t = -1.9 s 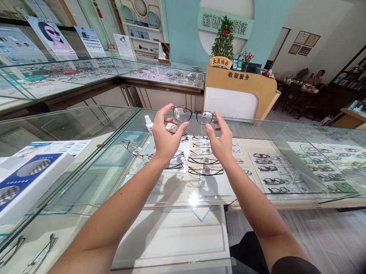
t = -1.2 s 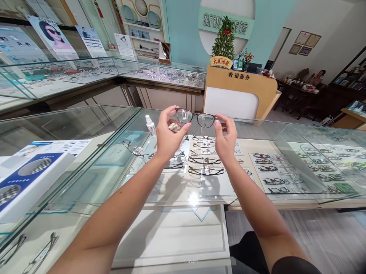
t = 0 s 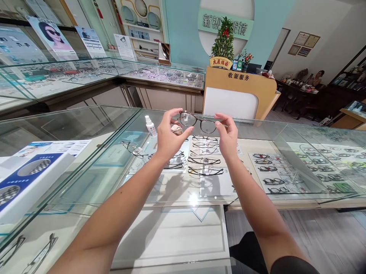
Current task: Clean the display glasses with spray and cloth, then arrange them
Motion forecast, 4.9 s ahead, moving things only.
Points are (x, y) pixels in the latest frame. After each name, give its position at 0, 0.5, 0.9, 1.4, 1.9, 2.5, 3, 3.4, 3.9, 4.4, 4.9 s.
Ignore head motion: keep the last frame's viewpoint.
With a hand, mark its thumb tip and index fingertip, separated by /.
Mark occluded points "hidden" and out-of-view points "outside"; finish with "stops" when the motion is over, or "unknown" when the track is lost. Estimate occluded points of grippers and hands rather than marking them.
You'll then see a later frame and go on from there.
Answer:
round dark-rimmed glasses: (198, 122) (202, 127) (202, 127) (201, 128) (201, 128) (206, 125) (196, 125) (181, 134) (178, 141) (177, 145) (175, 146)
left hand: (191, 129)/(182, 111) (195, 133)/(190, 116) (195, 134)/(190, 116) (195, 135)/(190, 116) (196, 136)/(189, 116) (188, 123)/(183, 120) (197, 128)/(196, 128) (178, 137)/(176, 139) (168, 147)/(170, 147) (166, 149)/(170, 148) (171, 142)/(173, 139)
right hand: (217, 122)/(215, 117) (206, 127)/(204, 130) (205, 128)/(204, 131) (204, 128)/(203, 133) (203, 128)/(203, 132) (210, 124)/(208, 127) (196, 135)/(193, 128) (204, 129)/(204, 135) (204, 129)/(206, 136) stops

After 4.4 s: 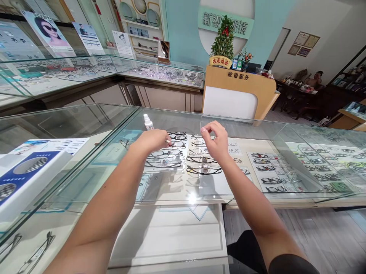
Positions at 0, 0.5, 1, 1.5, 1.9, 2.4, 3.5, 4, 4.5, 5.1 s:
round dark-rimmed glasses: (176, 144) (175, 134) stops
black-rimmed glasses with thin metal arms: (178, 135) (178, 135) (177, 134) (196, 131) (196, 128) (197, 128) (195, 126) (183, 119) (189, 123) (196, 125)
cream cleaning cloth: hidden hidden hidden (180, 132) (178, 130) (179, 131) (179, 131) (171, 127) (175, 129) (179, 132)
left hand: (164, 148)/(168, 147) (169, 141)/(172, 138) (170, 137)/(172, 136) (198, 133)/(194, 136) (197, 131)/(194, 132) (197, 130)/(194, 132) (196, 129)/(193, 130) (187, 120)/(184, 122) (193, 125)/(189, 127) (197, 130)/(196, 133)
right hand: (202, 128)/(204, 136) (202, 128)/(204, 137) (203, 127)/(205, 137) (203, 128)/(207, 136) (198, 130)/(199, 135) (198, 129)/(200, 134) (201, 130)/(204, 128) (207, 131)/(208, 128) (196, 134)/(196, 129) (194, 136)/(193, 131)

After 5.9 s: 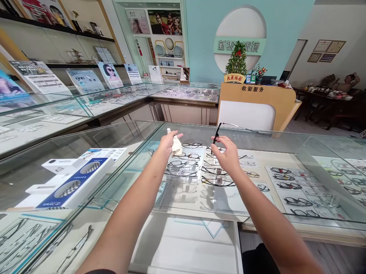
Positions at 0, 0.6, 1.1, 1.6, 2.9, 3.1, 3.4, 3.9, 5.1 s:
small spray bottle: (169, 135) (181, 128) (190, 132) (193, 138) (200, 145) (198, 142) (179, 127) (175, 136) (176, 139)
cream cleaning cloth: (177, 146) (181, 149) (193, 152) (191, 158) (188, 161) (188, 160) (176, 151) (175, 150) (198, 150)
left hand: (179, 132)/(174, 132) (187, 124)/(187, 125) (192, 123)/(194, 131) (184, 119)/(194, 141) (202, 135)/(200, 153) (199, 132)/(199, 150) (184, 131)/(182, 131) (179, 139)/(175, 138) (202, 136)/(197, 129)

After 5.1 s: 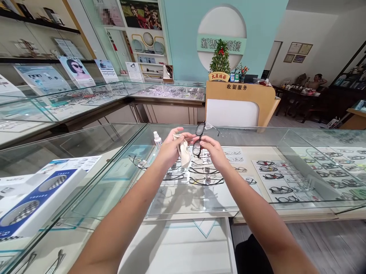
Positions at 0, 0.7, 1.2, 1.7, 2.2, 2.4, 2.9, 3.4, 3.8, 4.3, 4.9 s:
black-rimmed glasses with thin metal arms: (199, 139) (195, 142) (202, 137) (204, 136) (195, 144) (196, 145) (193, 148) (194, 146) (193, 148) (197, 145) (196, 146)
cream cleaning cloth: (184, 151) (188, 151) (188, 143) (187, 144) (190, 142) (192, 141) (195, 139) stops
left hand: (186, 136)/(182, 130) (188, 136)/(190, 132) (196, 146)/(197, 141) (183, 135)/(192, 135) (183, 126)/(197, 135) (184, 128)/(193, 134) (193, 139)/(191, 137) (194, 142)/(191, 144) (196, 143)/(190, 144) (192, 142)/(193, 143) (193, 144)/(193, 145)
right hand: (199, 142)/(194, 143) (195, 146)/(190, 148) (203, 139)/(198, 141) (204, 140)/(199, 141) (196, 149)/(191, 152) (196, 148)/(192, 152) (193, 151)/(192, 156) (193, 147)/(189, 155) (191, 150)/(188, 158) (197, 143)/(194, 154) (196, 144)/(193, 156)

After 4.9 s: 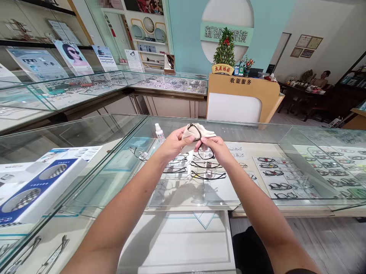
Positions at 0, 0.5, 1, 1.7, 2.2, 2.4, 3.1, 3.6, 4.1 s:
black-rimmed glasses with thin metal arms: (200, 140) (199, 141) (197, 143) (208, 130) (201, 133) (202, 133) (205, 131) (205, 130) (203, 132)
cream cleaning cloth: (197, 132) (196, 133) (195, 136) (196, 141) (196, 149) (197, 148) (201, 144) (201, 145) (198, 147)
left hand: (197, 138)/(196, 138) (197, 139)/(196, 138) (199, 140)/(197, 136) (195, 129)/(200, 138) (205, 137)/(194, 153) (209, 148)/(202, 148) (206, 142)/(207, 141) (204, 138)/(207, 140) (200, 132)/(203, 137)
right hand: (199, 138)/(195, 149) (198, 139)/(195, 151) (197, 139)/(195, 151) (211, 128)/(203, 134) (203, 134)/(194, 137) (204, 133)/(195, 138) (207, 130)/(199, 136) (207, 130)/(200, 136) (203, 133)/(199, 142)

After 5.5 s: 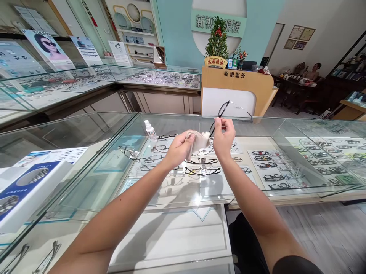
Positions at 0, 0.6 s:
black-rimmed glasses with thin metal arms: (218, 119) (197, 133)
cream cleaning cloth: (197, 142) (175, 135)
left hand: (198, 134)/(199, 141) (196, 141)/(180, 114)
right hand: (218, 118)/(215, 125) (201, 132)/(200, 141)

